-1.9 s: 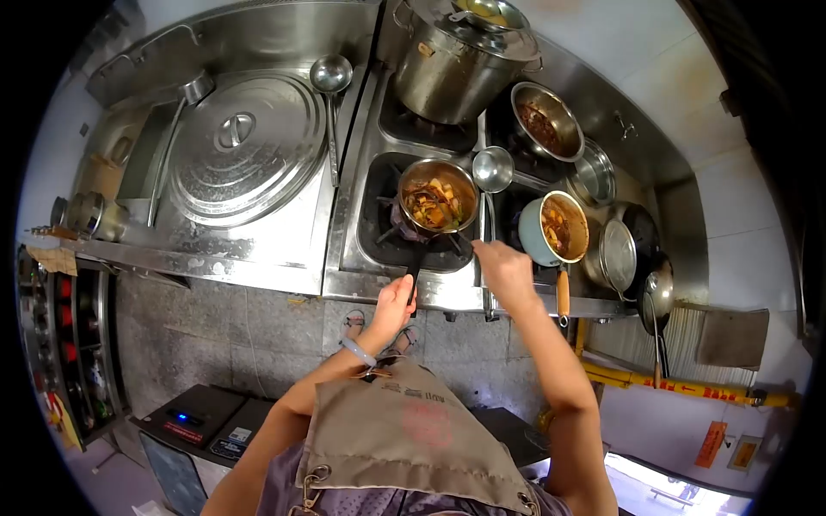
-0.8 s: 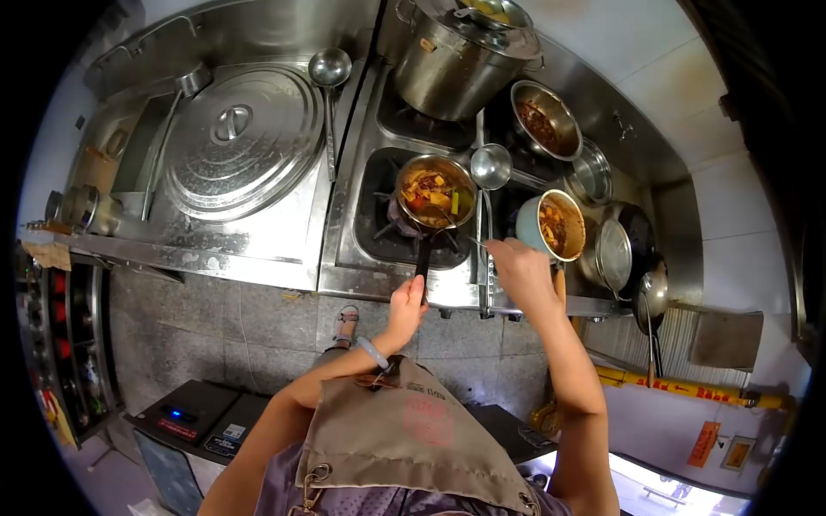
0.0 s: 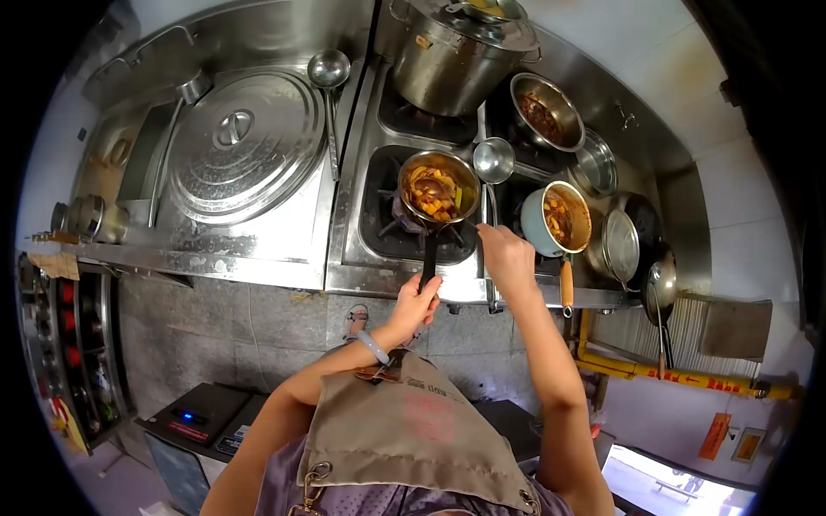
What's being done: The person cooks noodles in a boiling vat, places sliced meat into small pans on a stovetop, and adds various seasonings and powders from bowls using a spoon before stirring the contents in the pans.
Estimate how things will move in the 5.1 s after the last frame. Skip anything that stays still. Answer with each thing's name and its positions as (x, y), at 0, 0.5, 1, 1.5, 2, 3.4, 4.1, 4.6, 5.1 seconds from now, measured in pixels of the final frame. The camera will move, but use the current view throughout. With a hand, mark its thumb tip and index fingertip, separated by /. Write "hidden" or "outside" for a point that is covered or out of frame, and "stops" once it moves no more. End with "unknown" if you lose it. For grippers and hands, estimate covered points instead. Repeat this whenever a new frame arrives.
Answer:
long metal stirring spoon: (460, 214) (466, 213) (442, 216) (426, 216) stops
stainless steel fridge door: hidden hidden hidden hidden (523, 472) hidden (494, 435) (514, 405) (519, 379)
steel bowl of minced garlic: hidden hidden hidden hidden hidden hidden hidden (528, 434) (486, 435)
left hand: (439, 275)/(437, 287) (445, 275)/(441, 288) (444, 278)/(441, 286) (440, 291)/(441, 285) (394, 338)/(393, 331) (452, 439)/(438, 443) (426, 454)/(423, 464) (457, 337)/(455, 345) (488, 320)/(490, 307)
right hand: (487, 237)/(482, 225) (494, 238)/(492, 228) (449, 252)/(455, 235) (443, 282)/(454, 250) (487, 419)/(499, 411) outside/(433, 514) (454, 484)/(451, 480) (485, 430)/(486, 429) (469, 436)/(467, 435)

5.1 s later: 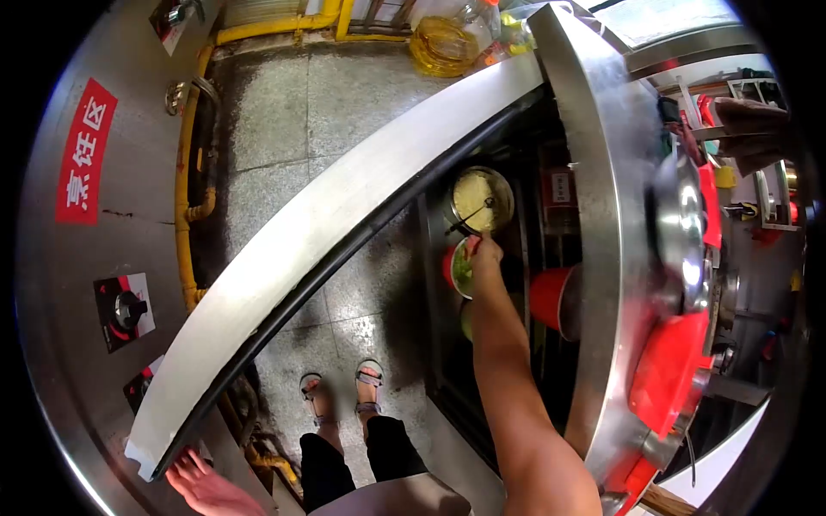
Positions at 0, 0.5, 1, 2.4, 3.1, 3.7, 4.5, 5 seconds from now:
stainless steel fridge door: (316, 239) (321, 223) (339, 284) hidden hidden hidden hidden hidden
steel bowl of minced garlic: (480, 201) (480, 209) outside hidden hidden hidden hidden hidden
left hand: (175, 486)/(157, 458) (171, 480)/(160, 451) (181, 477)/(199, 462) outside unknown
right hand: (479, 227)/(476, 231) (476, 236)/(471, 239) outside unknown

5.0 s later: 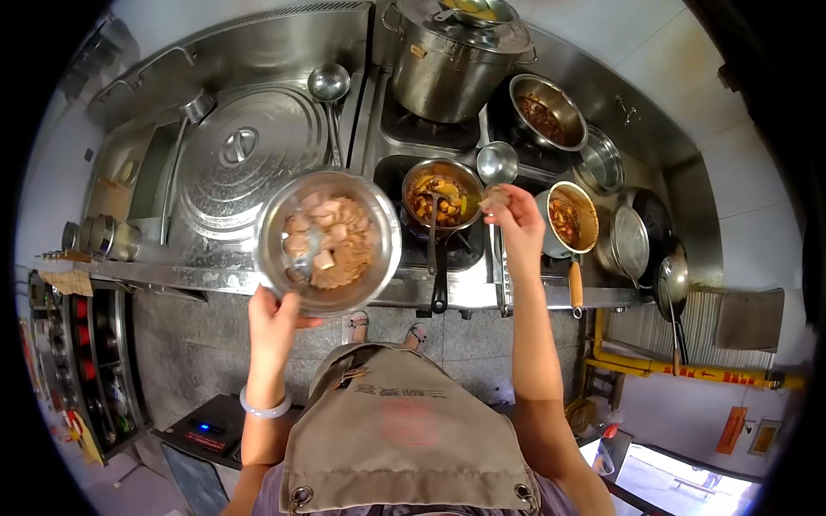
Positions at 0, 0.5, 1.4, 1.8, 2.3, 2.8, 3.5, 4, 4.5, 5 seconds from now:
steel bowl of sliced meat: (328, 241) (313, 252) (348, 252) (351, 253) (355, 246) (340, 241) (521, 269) (576, 274) (586, 266) (587, 263)
pinch of meat slices: (493, 200) (457, 210) stops
pinch of meat slices: hidden hidden hidden (345, 259) (359, 265) (452, 197) stops
small stack of meat slices: hidden hidden hidden hidden hidden hidden (528, 289) (588, 290) (593, 284) (602, 283)
left hand: (293, 290)/(293, 274) (281, 302)/(283, 283) (314, 293)/(312, 274) (316, 294)/(316, 278) (318, 286)/(319, 269) (301, 286)/(302, 267) (484, 301)/(479, 283) (552, 305)/(542, 294) (565, 297)/(556, 285) (565, 294)/(556, 280)
right hand: (498, 200)/(500, 185) (477, 197)/(472, 179) (343, 261)/(342, 254) (340, 258)/(332, 241) (347, 263)/(349, 252) (468, 189)/(473, 177) (524, 297)/(539, 271) (594, 293)/(602, 279) (596, 288)/(602, 281) (605, 290)/(612, 283)

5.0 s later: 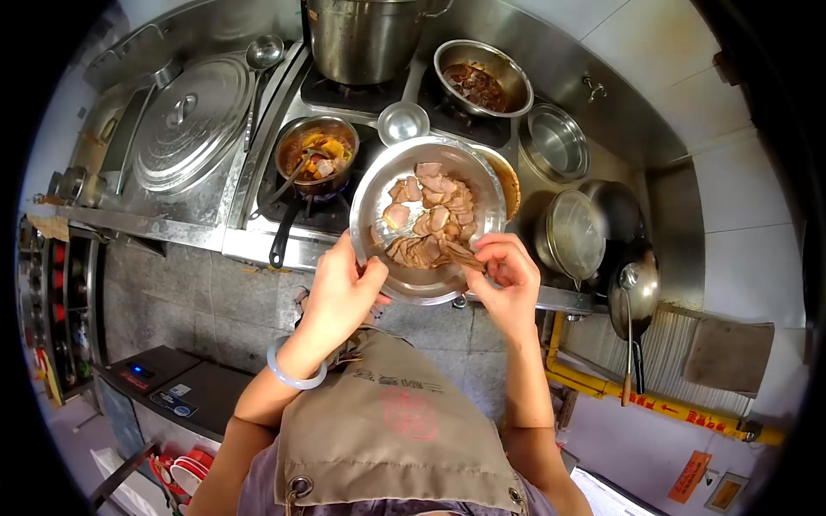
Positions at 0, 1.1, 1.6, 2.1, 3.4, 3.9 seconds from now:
steel bowl of sliced meat: (429, 219) (416, 228) (404, 224) (401, 221) (310, 391) (252, 511)
small stack of meat slices: (463, 255) (533, 219) (531, 216) (543, 219) hidden hidden
left hand: (380, 256)/(380, 238) (338, 271)/(344, 243) (322, 272)/(325, 250) (320, 271)/(321, 249) (247, 266)/(271, 245) (259, 475)/(267, 467)
right hand: (472, 267)/(479, 257) (538, 224)/(535, 210) (541, 221)/(536, 219) (545, 222)/(542, 213) (317, 423)/(333, 419) (236, 502)/(237, 503)

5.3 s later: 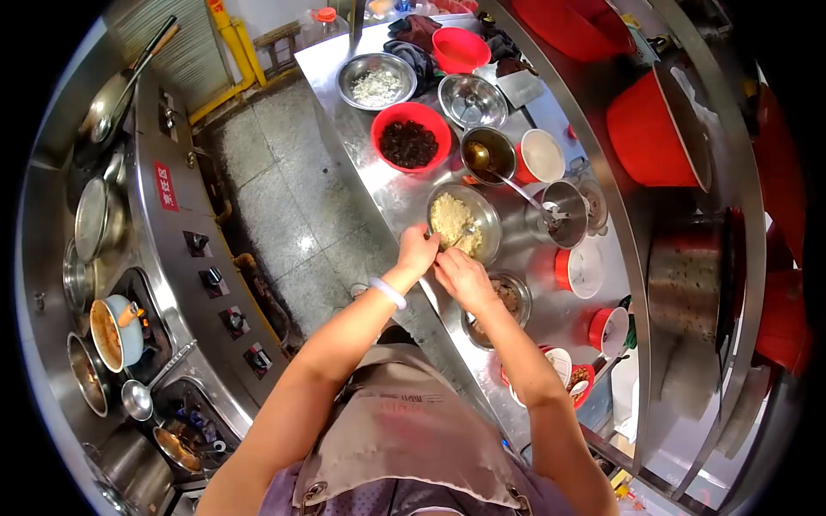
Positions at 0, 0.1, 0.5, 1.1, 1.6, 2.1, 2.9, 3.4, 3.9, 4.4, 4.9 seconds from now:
steel bowl of minced garlic: (462, 223) (462, 224) (455, 231) (201, 340) outside outside (185, 505) outside (130, 460) (91, 392) (93, 387)
slim metal serving spoon: (458, 237) (464, 241) (403, 258) (278, 295) (188, 488) (179, 491) (173, 480) (174, 436) (118, 425) (86, 345) (89, 338)
left hand: (436, 228)/(433, 230) (433, 233)/(434, 236) (433, 248)/(432, 248) (230, 377)/(230, 358) outside outside outside outside (152, 487)/(154, 476) (108, 423)/(112, 414) (107, 415)/(112, 407)
right hand: (439, 263)/(441, 256) (455, 258)/(458, 251) (508, 258)/(508, 257) (314, 304)/(314, 305) (186, 487)/(183, 489) (177, 487)/(174, 488) (170, 471)/(165, 473) (164, 434)/(165, 430) (109, 411)/(106, 412) (84, 323)/(80, 324) (84, 315)/(82, 315)

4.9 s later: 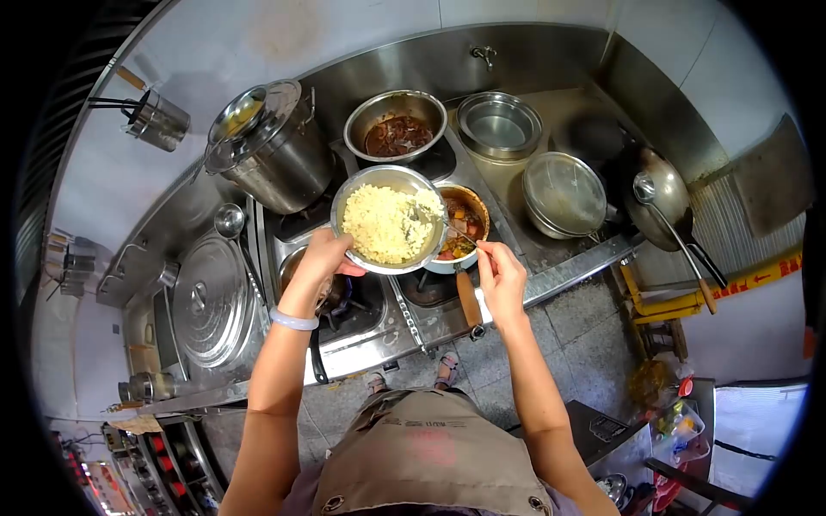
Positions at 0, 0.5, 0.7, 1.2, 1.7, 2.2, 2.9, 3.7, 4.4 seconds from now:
steel bowl of minced garlic: (388, 219) (389, 217) (385, 218) (366, 224) (478, 315) outside outside outside hidden
slim metal serving spoon: (450, 230) (450, 226) (451, 228) (473, 238) (516, 386) hidden hidden hidden hidden
left hand: (351, 235)/(360, 239) (353, 234)/(360, 236) (349, 234)/(358, 237) (329, 240)/(337, 246) (419, 301)/(436, 294) (482, 494)/(482, 490) outside unknown
right hand: (484, 250)/(483, 243) (480, 246)/(481, 240) (481, 247)/(481, 240) (495, 249)/(493, 249) (514, 418)/(523, 407) outside unknown

